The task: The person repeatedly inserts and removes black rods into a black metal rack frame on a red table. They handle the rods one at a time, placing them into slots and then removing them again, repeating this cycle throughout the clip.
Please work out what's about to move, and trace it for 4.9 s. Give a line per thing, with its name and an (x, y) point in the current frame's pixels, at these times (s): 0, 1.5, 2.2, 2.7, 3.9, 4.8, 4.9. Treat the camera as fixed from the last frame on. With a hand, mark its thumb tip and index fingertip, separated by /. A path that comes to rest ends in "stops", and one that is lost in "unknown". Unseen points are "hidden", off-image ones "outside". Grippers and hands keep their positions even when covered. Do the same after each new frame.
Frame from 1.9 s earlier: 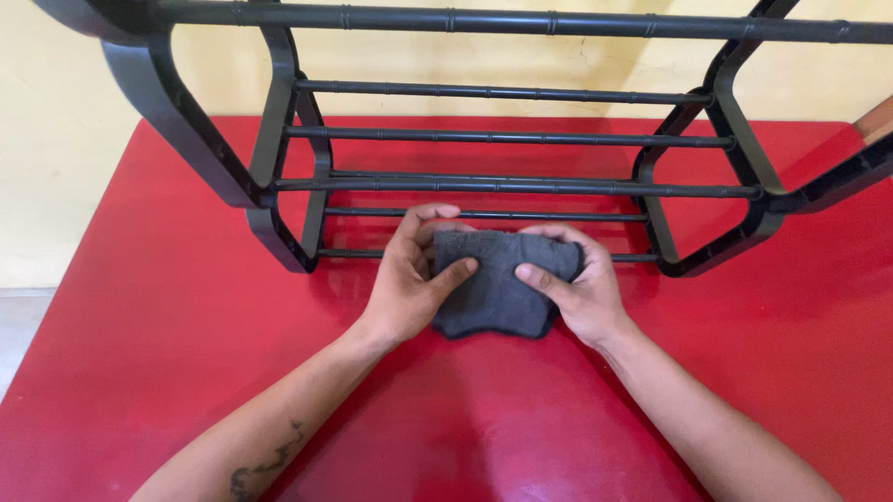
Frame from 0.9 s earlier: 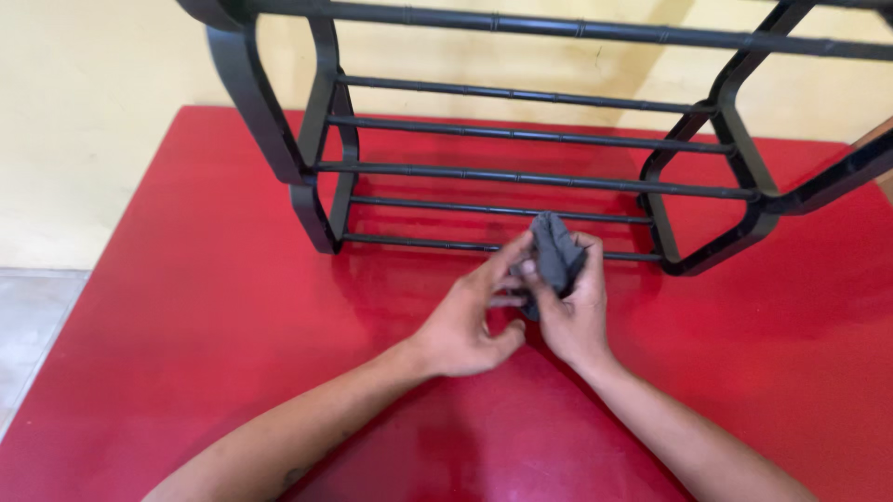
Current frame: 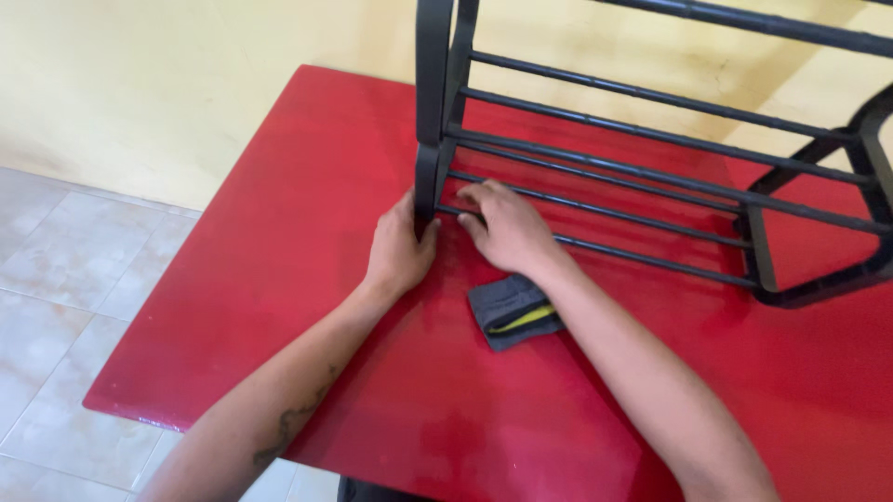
black rack frame: (642, 132) (616, 138) (620, 137) (618, 137) (620, 133) (639, 141) (639, 141)
left hand: (434, 223)/(429, 185) (431, 224)/(432, 201) (432, 220)/(434, 201) (431, 221)/(430, 199) (430, 220)/(427, 198) (503, 263)/(498, 231) (579, 289)/(589, 264)
right hand: (462, 217)/(462, 196) (440, 216)/(439, 209) (443, 216)/(444, 209) (446, 216)/(443, 208) (446, 213)/(451, 210) (592, 258)/(609, 255) (670, 279)/(700, 294)

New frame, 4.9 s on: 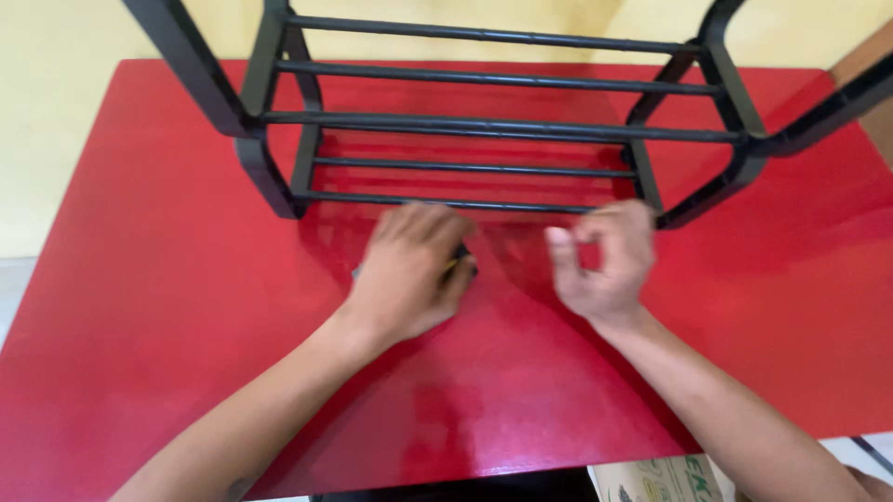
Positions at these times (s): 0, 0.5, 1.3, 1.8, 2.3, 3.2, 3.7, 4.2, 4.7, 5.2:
black rack frame: (495, 84) (477, 77) (466, 82) (466, 84) (488, 63) stops
black rod: (474, 205) (468, 198) (460, 195) (453, 201) (428, 203) (564, 287) (157, 417) (128, 281) (135, 220) (115, 218)
left hand: (464, 262)/(467, 234) (626, 210)/(637, 195) (627, 212)/(628, 204) (620, 203)/(619, 203) (588, 217)/(595, 196) (438, 354)/(439, 326) outside/(71, 497) (103, 341)/(110, 330) (129, 266)/(124, 272) (295, 249)/(246, 153)
right hand: (552, 232)/(584, 240) (674, 178)/(678, 186) (684, 169)/(681, 201) (693, 161)/(687, 202) (695, 178)/(760, 192) (830, 221)/(810, 218) (297, 286)/(316, 198) (168, 283)/(151, 227) (147, 255)/(136, 201) (290, 246)/(312, 241)

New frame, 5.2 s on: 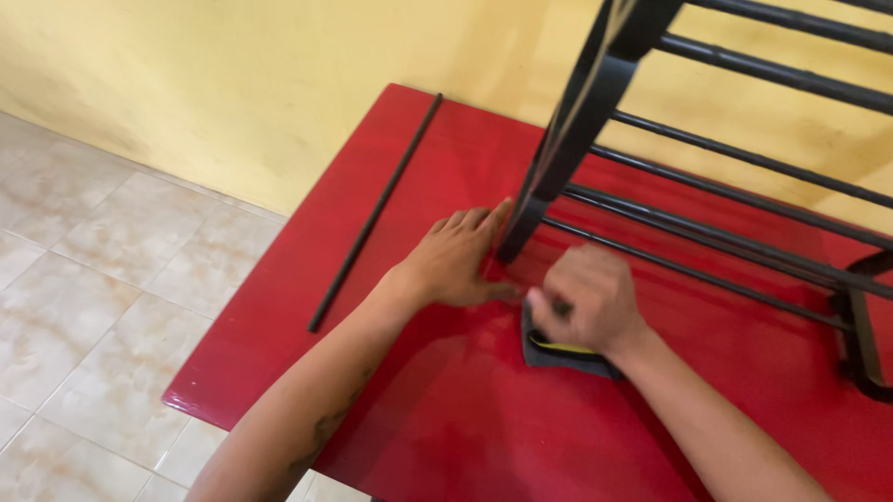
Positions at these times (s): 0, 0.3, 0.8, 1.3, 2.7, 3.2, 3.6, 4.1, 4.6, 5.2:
black rack frame: (726, 188) (740, 190) (730, 212) (738, 214) (745, 213) (729, 203) (724, 205) (715, 207) stops
black rod: (691, 273) (698, 277) (685, 289) (692, 290) (655, 269) (629, 255) (623, 258) (628, 262) (621, 257) (618, 258)
left hand: (512, 288)/(505, 195) (537, 248)/(541, 190) (521, 268)/(532, 219) (517, 266)/(527, 229) (817, 357)/(854, 331) (850, 337)/(872, 314) (847, 330)/(869, 324) (836, 318)/(871, 315) (840, 335)/(858, 326) (824, 322)/(872, 313)
right hand: (527, 288)/(552, 292) (544, 230)/(552, 205) (535, 229)/(529, 207) (536, 232)/(532, 219) outside (873, 370)/outside (871, 376)/(873, 342) (872, 371)/(885, 344) (870, 370)/(883, 365) (875, 351)/(887, 358)

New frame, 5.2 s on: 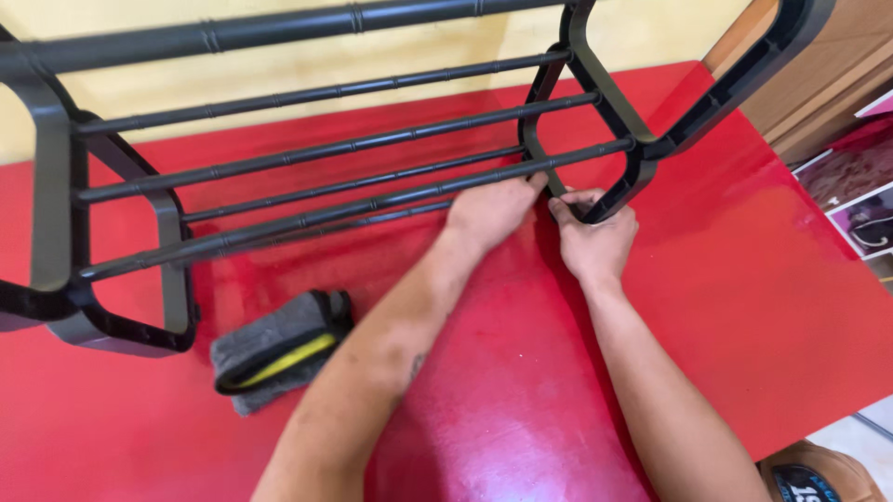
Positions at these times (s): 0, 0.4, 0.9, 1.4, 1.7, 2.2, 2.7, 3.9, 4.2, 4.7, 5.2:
black rack frame: (349, 146) (337, 140) (344, 140) (350, 138) (342, 153) (348, 145) (341, 154) (373, 133) stops
black rod: (363, 222) (356, 217) (353, 219) (347, 230) (346, 240) (358, 230) (368, 237) (384, 274) (375, 313) (401, 448) outside
left hand: (518, 195)/(543, 166) (529, 195)/(529, 185) (541, 180)/(537, 182) (535, 189)/(527, 178) (522, 193)/(524, 178) (542, 186)/(529, 186) (542, 181)/(525, 159) (519, 282)/(522, 266) (524, 323)/(549, 276) outside/(349, 469) outside
right hand: (554, 201)/(564, 202) (557, 199)/(565, 200) (560, 200)/(565, 202) (563, 197)/(570, 196) (568, 197)/(575, 197) (571, 194)/(577, 193) (568, 187)/(580, 189) (544, 221)/(566, 223) (602, 241)/(602, 254) (726, 233)/(701, 222) outside

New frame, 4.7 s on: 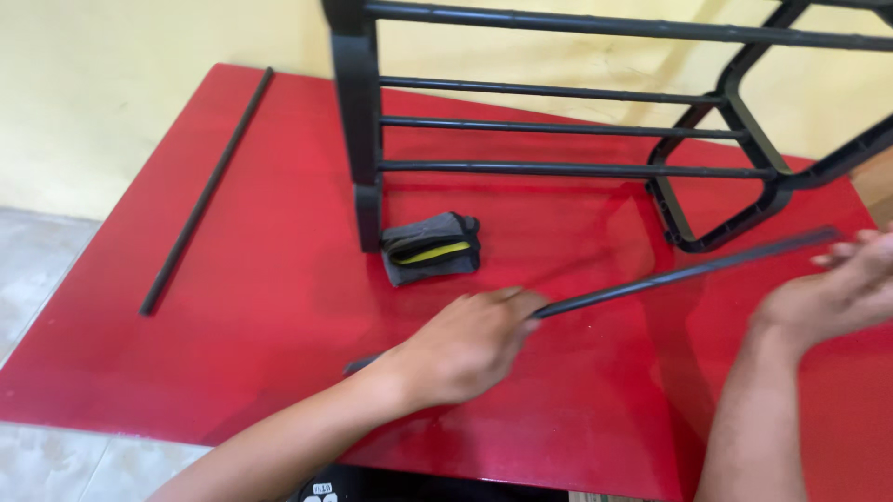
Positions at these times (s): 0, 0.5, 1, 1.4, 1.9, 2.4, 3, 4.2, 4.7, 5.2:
black rack frame: (565, 128) (565, 128) (565, 128) (565, 128) (565, 128) (565, 128) (554, 117) (552, 122) (582, 120) (582, 120)
black rod: (593, 297) (271, 359) (191, 218) (246, 192) (237, 182) (229, 190) stops
black rod: (524, 163) (524, 163) (524, 163) (524, 163) (524, 163) (524, 163) (526, 163) (550, 173) (546, 181) hidden
left hand: (531, 329)/(541, 306) (156, 454)/(207, 380) (163, 257)/(161, 238) (234, 204)/(227, 193) (220, 193)/(213, 188) (267, 218)/(253, 154) (377, 226)/(362, 166) (382, 221)/(384, 176) (397, 227)/(343, 154) (568, 232)/(575, 221)
right hand: (882, 249)/(854, 244) (419, 332)/(435, 316) (224, 288)/(224, 244) (250, 220)/(240, 178) (234, 192)/(238, 155) (255, 258)/(234, 237) (411, 159)/(415, 139) (400, 143)/(401, 138) (442, 158)/(443, 144) (746, 226)/(755, 240)

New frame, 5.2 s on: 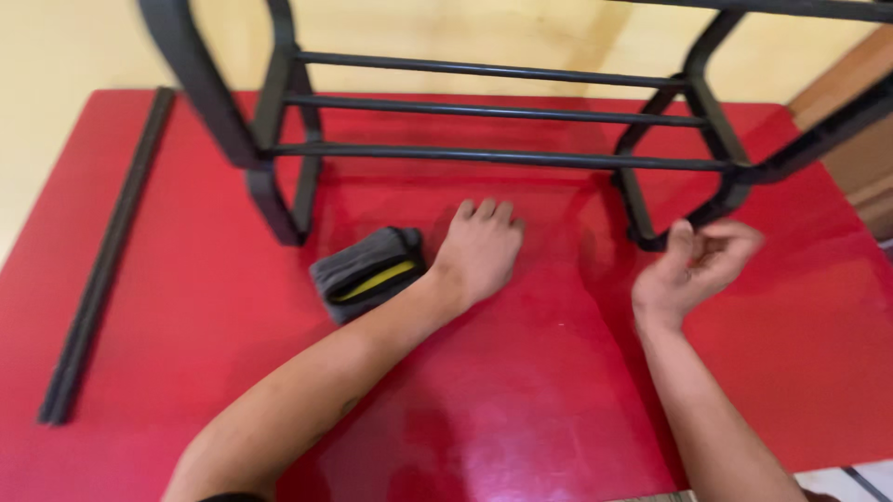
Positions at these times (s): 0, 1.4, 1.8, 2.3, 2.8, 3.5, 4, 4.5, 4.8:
black rack frame: (495, 113) (465, 132) (456, 133) (456, 133) (455, 134) (461, 128) (461, 132) (460, 136) (469, 131)
left hand: (500, 251)/(505, 238) (584, 178)/(590, 167) (574, 181)/(579, 174) (592, 175)/(584, 178) (588, 170)/(581, 175) (589, 171)/(591, 163) (585, 168)/(580, 167) (581, 180)/(582, 170) (594, 177)/(581, 182)
right hand: (677, 219)/(689, 232) (615, 227)/(621, 212) (619, 229)/(619, 220) (623, 229)/(623, 223) (625, 227)/(625, 220) (628, 226)/(627, 219) stops

